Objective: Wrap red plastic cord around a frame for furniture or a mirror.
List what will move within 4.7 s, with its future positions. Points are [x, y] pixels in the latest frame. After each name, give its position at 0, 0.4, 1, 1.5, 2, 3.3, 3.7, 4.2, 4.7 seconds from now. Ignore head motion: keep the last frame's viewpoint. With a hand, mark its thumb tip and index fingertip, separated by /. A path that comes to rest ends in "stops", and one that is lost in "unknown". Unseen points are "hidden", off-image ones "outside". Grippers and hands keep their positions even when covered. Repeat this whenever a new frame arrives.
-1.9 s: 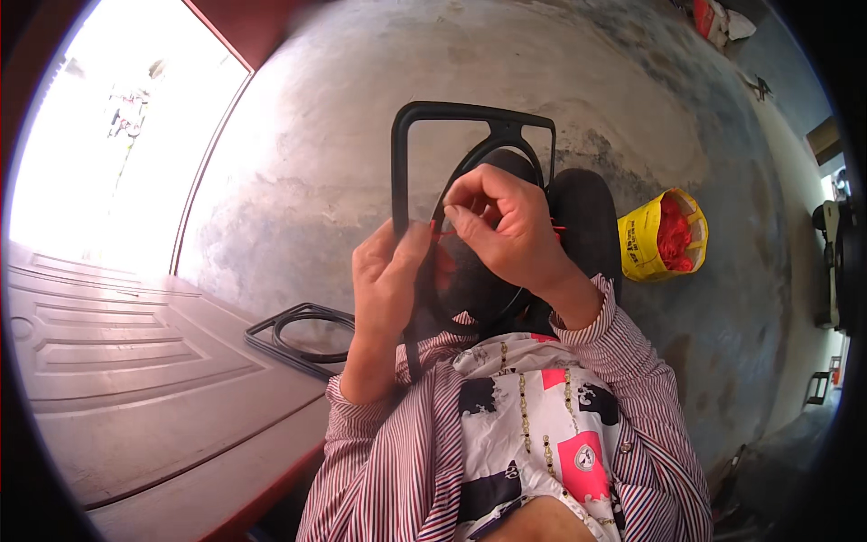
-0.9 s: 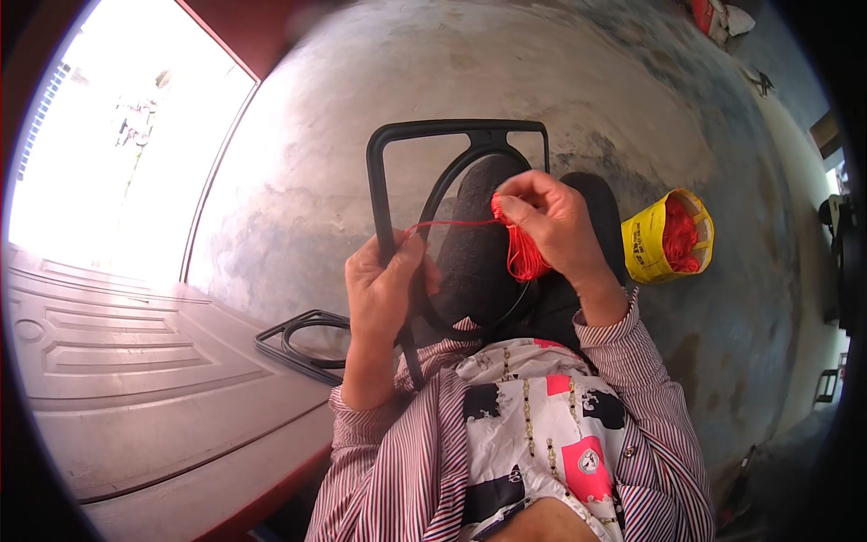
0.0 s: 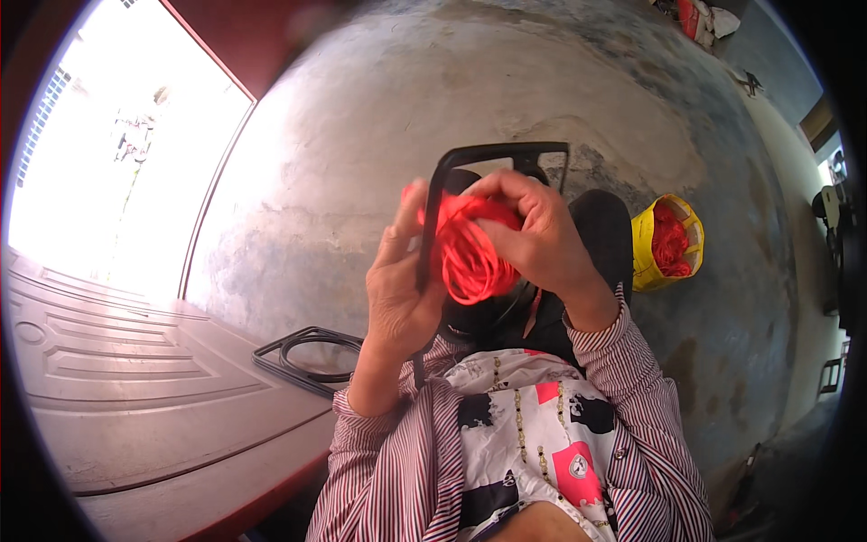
black plastic frame with oval ring: [490, 257] [512, 267] [474, 251] [483, 255] [503, 258] [494, 254] [463, 250] [478, 251] [509, 261]
bundle of red plastic cord: [471, 244] [471, 281] [641, 266] [550, 247] [472, 256] [480, 270] [651, 247] [495, 267] [470, 257]
left hand: [448, 264]/[449, 230] [464, 299]/[475, 254] [416, 264]/[425, 257] [431, 261]/[434, 259] [458, 287]/[465, 239] [456, 268]/[449, 263] [413, 252]/[421, 253] [433, 268]/[426, 264] [457, 298]/[469, 251]
right hand: [477, 223]/[471, 210] [479, 195]/[449, 200] [692, 223]/[646, 239] [566, 248]/[545, 200] [514, 205]/[484, 226] [456, 276]/[470, 249] [692, 191]/[666, 187] [502, 256]/[485, 205] [491, 209]/[466, 224]

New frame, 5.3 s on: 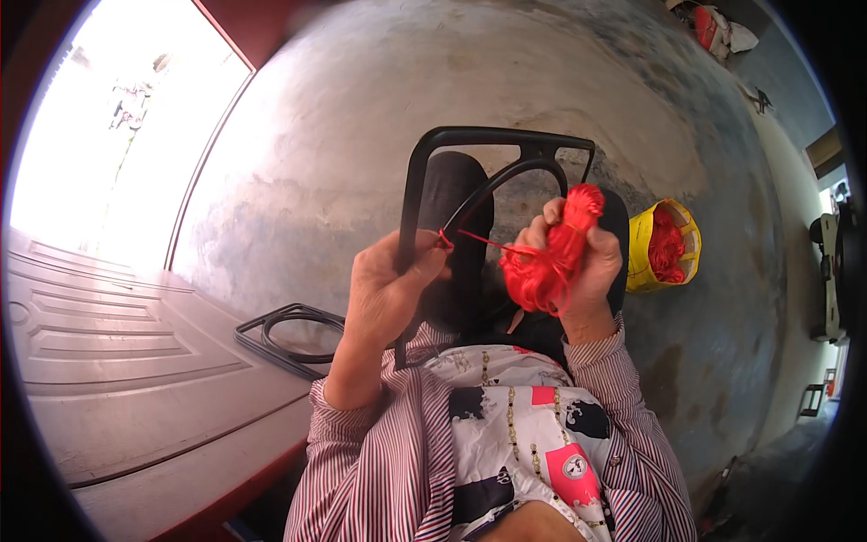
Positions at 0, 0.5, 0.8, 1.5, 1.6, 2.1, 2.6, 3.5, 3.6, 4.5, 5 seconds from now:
black plastic frame with oval ring: [488, 244] [495, 247] [494, 246] [477, 238] [473, 240] [503, 247] [523, 257] [481, 240] [481, 240] [459, 234] [484, 238]
bundle of red plastic cord: [555, 255] [495, 250] [479, 267] [568, 207] [524, 249] [486, 255] [499, 269] [570, 315] [565, 322] [581, 236] [476, 262]
left hand: [436, 256]/[439, 250] [449, 256]/[448, 250] [446, 254]/[444, 250] [424, 241]/[426, 233] [422, 251]/[423, 241] [459, 256]/[479, 206] [484, 306]/[499, 261] [441, 249]/[431, 225] [439, 250]/[427, 230] [378, 223]/[403, 235] [425, 249]/[432, 228]
right hand: [589, 227]/[551, 215] [463, 243]/[482, 228] [454, 263]/[470, 245] [597, 203]/[591, 174] [547, 265]/[524, 198] [468, 214]/[475, 181] [495, 211]/[477, 218] [612, 312]/[537, 274] [601, 322]/[532, 277] [599, 208]/[562, 184] [486, 253]/[477, 195]

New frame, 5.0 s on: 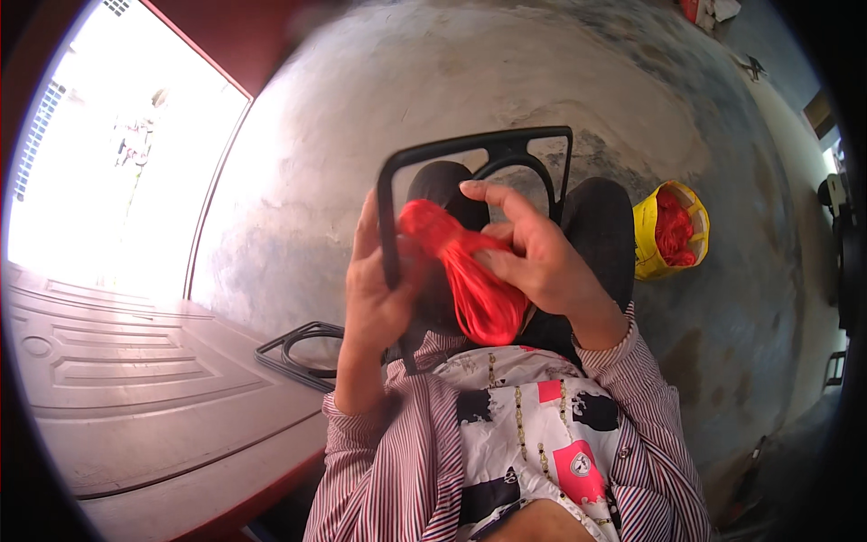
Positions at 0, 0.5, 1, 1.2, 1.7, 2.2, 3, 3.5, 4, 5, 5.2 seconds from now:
black plastic frame with oval ring: [477, 244] [515, 257] [491, 251] [468, 247] [477, 244] [510, 255] [492, 254] [453, 247] [487, 242] [472, 246] [465, 244]
bundle of red plastic cord: [469, 268] [479, 259] [522, 251] [569, 271] [497, 258] [474, 240] [525, 250] [611, 261] [478, 229] [637, 303] [662, 326]
left hand: [421, 260]/[425, 240] [460, 311]/[480, 255] [435, 275]/[437, 265] [424, 255]/[418, 239] [433, 258]/[430, 251] [453, 296]/[470, 242] [450, 272]/[452, 244] [397, 243]/[399, 237] [440, 264]/[452, 231] [421, 255]/[426, 246] [424, 252]/[425, 229]
right hand: [476, 260]/[465, 203] [487, 208]/[460, 201] [559, 207]/[531, 209] [623, 225]/[566, 236] [515, 246]/[487, 201] [513, 201]/[485, 200] [567, 283]/[529, 230] [656, 235]/[629, 224] [477, 217]/[467, 183] [686, 292]/[642, 279] [707, 317]/[668, 306]

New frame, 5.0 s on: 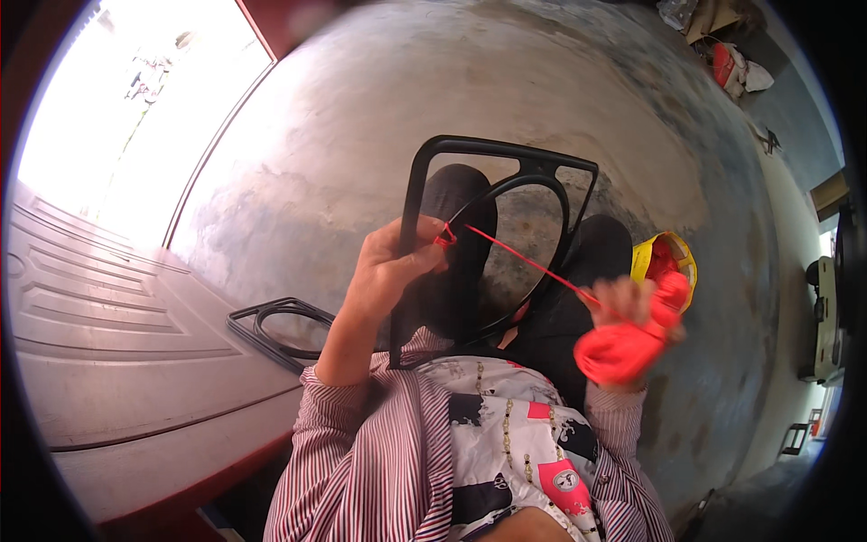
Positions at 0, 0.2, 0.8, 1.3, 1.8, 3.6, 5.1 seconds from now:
black plastic frame with oval ring: [488, 251] [483, 247] [519, 255] [545, 273] [488, 251] [504, 257] [520, 268]
bundle of red plastic cord: [634, 333] [653, 358] [510, 250] [525, 261] [640, 334] [605, 330] [538, 247]
left hand: [436, 250]/[442, 242] [442, 246]/[445, 224] [480, 265]/[490, 239] [494, 310]/[521, 272] [448, 254]/[447, 245] [455, 266]/[458, 248] [468, 290]/[482, 257]
right hand: [680, 331]/[643, 312] [696, 356]/[662, 340] [519, 248]/[518, 216] [546, 210]/[519, 207] [701, 299]/[649, 298] [653, 339]/[610, 304] [565, 241]/[549, 224]

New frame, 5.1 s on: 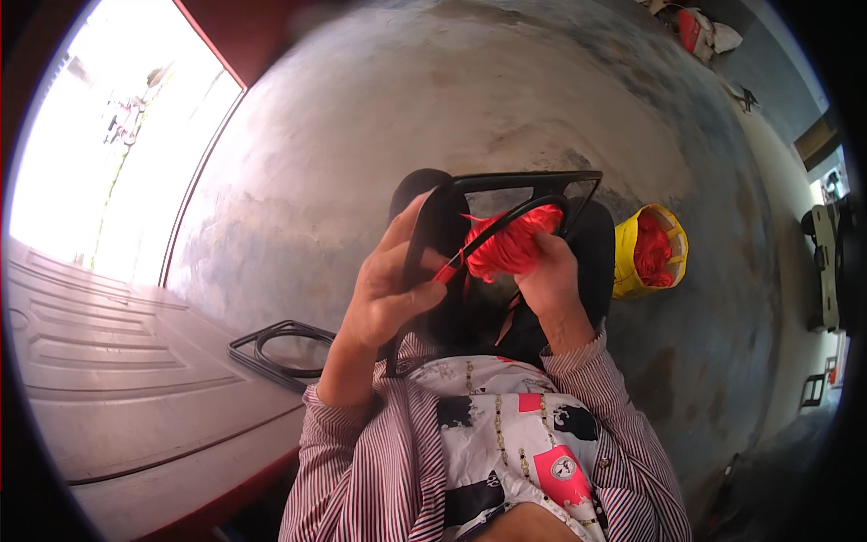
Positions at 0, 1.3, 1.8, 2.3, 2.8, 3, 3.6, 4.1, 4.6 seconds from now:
black plastic frame with oval ring: [488, 266] [491, 261] [498, 268] [457, 251] [478, 254] [490, 255] [499, 265] [480, 259] [473, 253]
bundle of red plastic cord: [512, 241] [480, 258] [476, 226] [525, 307] [484, 267] [472, 242] [475, 220] [513, 272] [506, 267]
left hand: [438, 295]/[448, 260] [445, 277]/[461, 234] [436, 310]/[461, 263] [404, 255]/[408, 225] [419, 262]/[428, 224] [453, 270]/[473, 222] [438, 311]/[464, 276] [427, 271]/[434, 243] [425, 261]/[436, 241]
right hand: [538, 231]/[520, 216] [499, 225]/[488, 222] [510, 205]/[497, 193] [571, 281]/[526, 282] [493, 255]/[477, 216] [478, 213]/[487, 196] [512, 204]/[492, 190] [541, 305]/[511, 261] [543, 250]/[519, 212]

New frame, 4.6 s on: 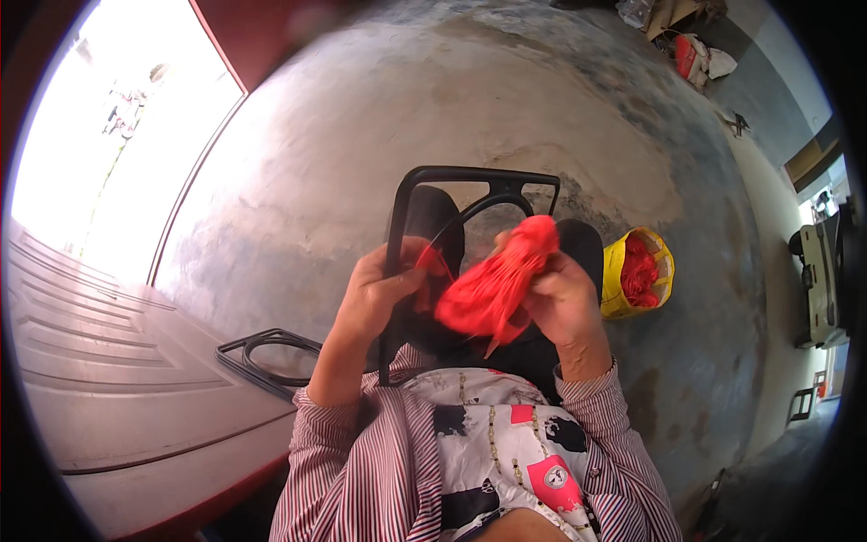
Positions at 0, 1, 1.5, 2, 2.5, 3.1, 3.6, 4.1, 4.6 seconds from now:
black plastic frame with oval ring: [469, 268] [459, 274] [489, 275] [505, 290] [486, 282] [467, 274] [493, 277] [511, 289] [476, 274]
bundle of red plastic cord: [501, 282] [476, 317] [475, 281] [491, 259] [513, 322] [570, 247] [500, 269] [505, 273] [560, 291]
left hand: [423, 274]/[434, 255] [409, 275]/[417, 256] [457, 276]/[455, 213] [457, 320]/[494, 262] [441, 304]/[458, 257] [421, 279]/[435, 249] [456, 296]/[476, 256] [456, 325]/[500, 268] [418, 298]/[444, 260]
right hand: [537, 267]/[515, 229] [477, 335]/[477, 297] [478, 232]/[490, 221] [503, 228]/[482, 208] [547, 333]/[517, 293] [609, 231]/[590, 215] [500, 260]/[507, 232] [468, 275]/[458, 252] [593, 296]/[561, 269]

